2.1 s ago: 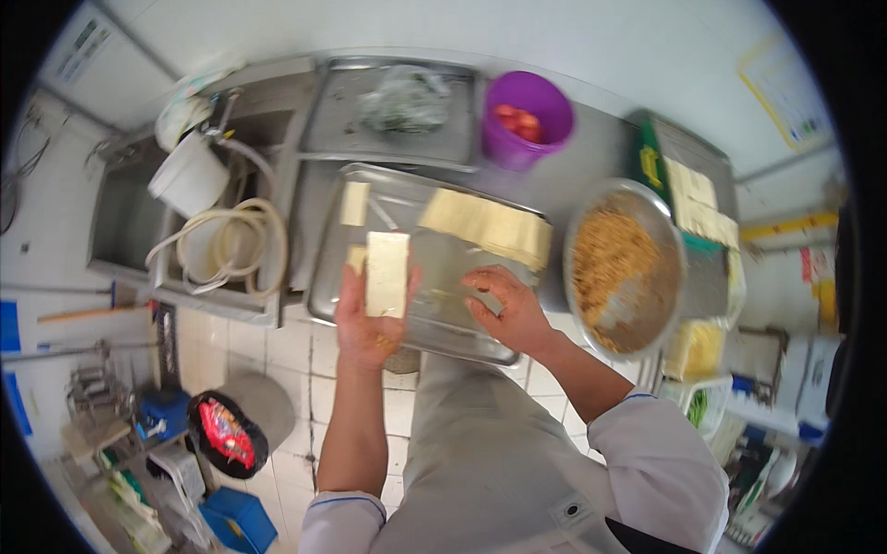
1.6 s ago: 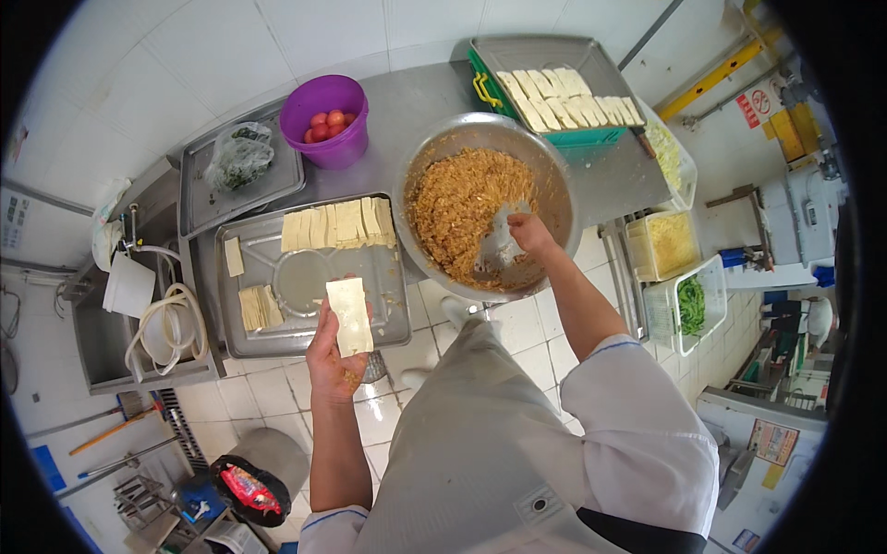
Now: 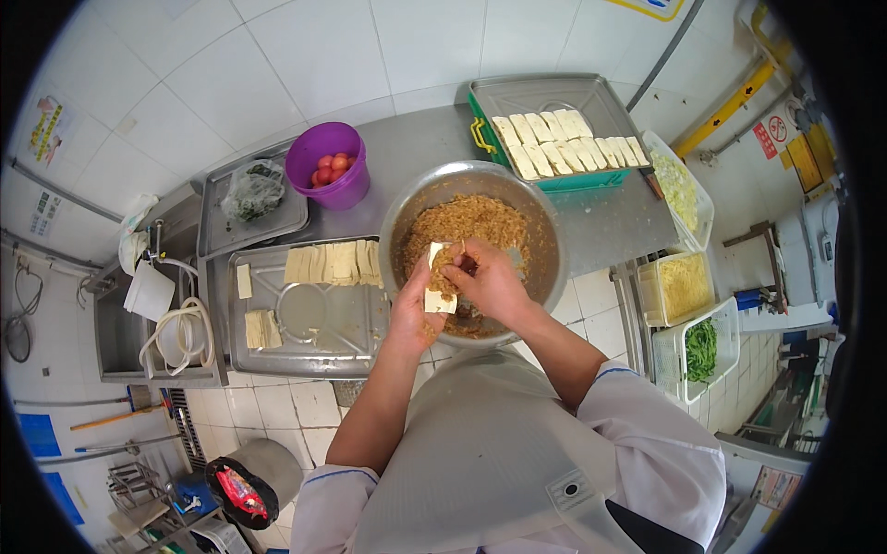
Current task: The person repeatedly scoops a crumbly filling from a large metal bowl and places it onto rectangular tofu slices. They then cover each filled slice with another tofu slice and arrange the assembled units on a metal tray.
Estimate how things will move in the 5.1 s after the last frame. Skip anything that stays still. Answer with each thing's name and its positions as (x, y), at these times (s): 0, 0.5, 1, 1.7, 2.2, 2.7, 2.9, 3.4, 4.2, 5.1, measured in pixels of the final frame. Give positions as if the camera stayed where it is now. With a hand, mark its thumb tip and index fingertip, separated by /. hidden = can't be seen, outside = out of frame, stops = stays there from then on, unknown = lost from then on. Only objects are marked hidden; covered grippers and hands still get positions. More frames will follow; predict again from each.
rectangular tofu slice: (441, 278) (438, 276) (387, 282) (401, 280) (426, 270) (427, 267) (428, 267) (440, 273) (435, 279) (390, 284)
portion of brown crumbly filling: (441, 274) (438, 272) (387, 279) (399, 276) (426, 265) (429, 266) (430, 264) (440, 276) (435, 281) (390, 284)
left hand: (426, 265)/(440, 244) (415, 262)/(433, 246) (364, 273)/(382, 257) (381, 270)/(398, 258) (421, 267)/(421, 246) (413, 259)/(419, 239) (415, 261)/(421, 239) (422, 266)/(432, 243) (413, 268)/(430, 245) (366, 275)/(385, 260)
right hand: (445, 270)/(459, 265) (460, 257)/(469, 259) (448, 324)/(458, 321) (456, 296)/(450, 296) (439, 286)/(437, 280) (440, 299)/(446, 278) (442, 293)/(451, 277) (446, 258)/(463, 252) (436, 257)/(454, 254) (457, 303)/(462, 298)

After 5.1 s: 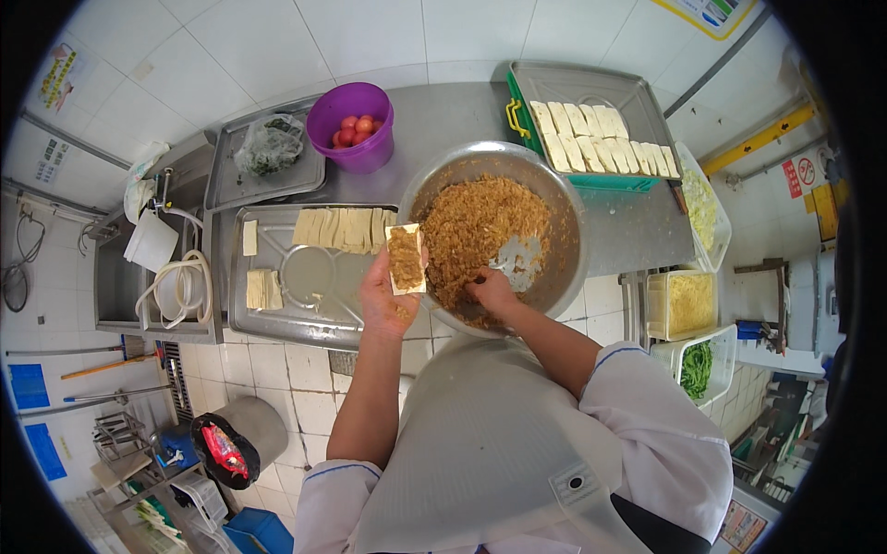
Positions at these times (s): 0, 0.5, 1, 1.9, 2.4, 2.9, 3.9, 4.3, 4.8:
rectangular tofu slice: (405, 259) (431, 260) (434, 260) (418, 249) (329, 273) (358, 272) (453, 258) (463, 260) (465, 273)
portion of brown crumbly filling: (405, 259) (431, 260) (439, 258) (418, 249) (329, 273) (358, 272) (453, 258) (462, 260) (465, 273)
left hand: (381, 247)/(402, 233) (409, 248)/(427, 232) (400, 246)/(439, 227) (364, 241)/(412, 219) (284, 272)/(321, 249) (314, 257)/(354, 247) (417, 236)/(454, 230) (436, 240)/(465, 229) (438, 248)/(470, 238)
right hand: (468, 285)/(473, 280) (450, 248)/(452, 252) (445, 278)/(444, 234) (542, 256)/(531, 237) (487, 292)/(490, 289) (488, 308)/(491, 306) (469, 278)/(467, 264) (470, 274)/(479, 257) (486, 253)/(494, 238)

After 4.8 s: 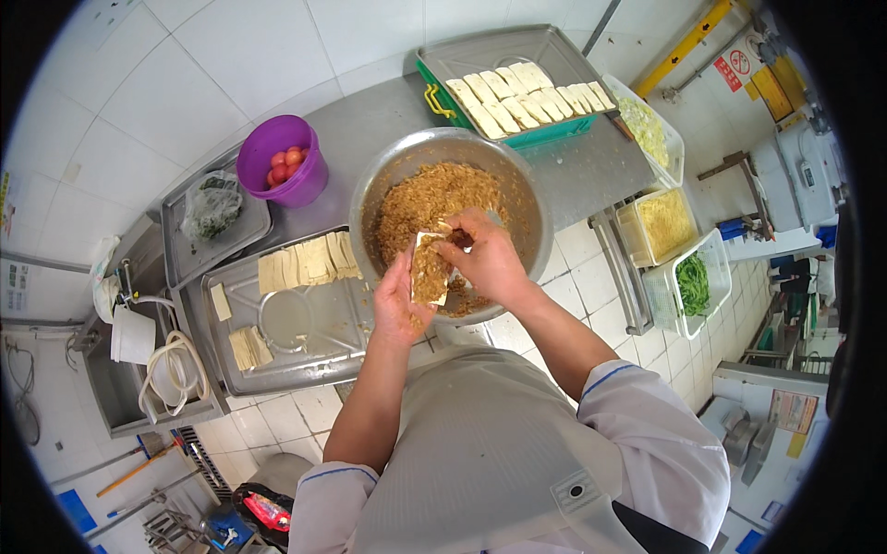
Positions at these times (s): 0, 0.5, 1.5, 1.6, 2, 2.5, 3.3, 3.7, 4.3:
rectangular tofu slice: (431, 269) (419, 264) (260, 340) (244, 352) (215, 374) (209, 369) (221, 330) (237, 298) (448, 300)
rectangular tofu slice: (220, 302) (220, 302) (220, 302) (220, 302) (220, 302) (225, 302) (177, 317) (193, 335) (450, 321)
portion of brown crumbly filling: (431, 269) (419, 264) (259, 340) (244, 352) (217, 374) (213, 369) (224, 329) (237, 284) hidden
left hand: (397, 254)/(425, 233) (369, 253)/(415, 231) (223, 362)/(245, 323) (215, 373)/(231, 337) (198, 389)/(206, 360) (196, 381)/(207, 354) (205, 337)/(216, 314) (216, 307)/(235, 279) (435, 293)/(444, 268)
right hand: (444, 243)/(447, 225) (468, 257)/(482, 220) (354, 268)/(352, 249) (303, 296)/(302, 282) (241, 292)/(255, 273) (241, 287)/(255, 282) (212, 300)/(215, 290) (233, 311)/(232, 298) (468, 283)/(487, 253)

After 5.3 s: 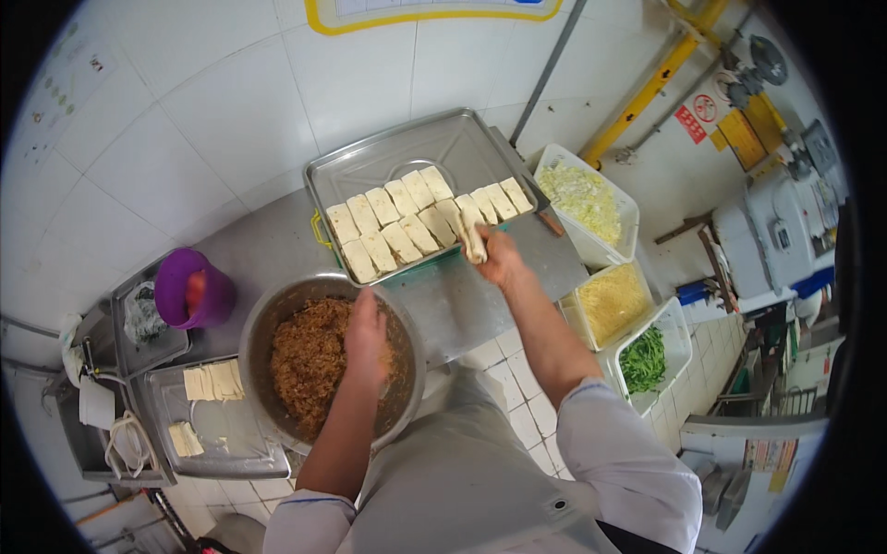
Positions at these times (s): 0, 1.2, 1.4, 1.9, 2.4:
rectangular tofu slice: (468, 237) (451, 182) (451, 182) hidden hidden
rectangular tofu slice: (474, 235) (452, 178) stops
left hand: (369, 295)/(366, 290) (339, 313)/(342, 312) (337, 331)/(335, 330) (309, 440)/(307, 429) (259, 492)/(262, 481)
right hand: (477, 223)/(464, 224) (456, 178)/(458, 172) (438, 232)/(434, 226) (374, 364)/(366, 346) (306, 420)/(300, 404)

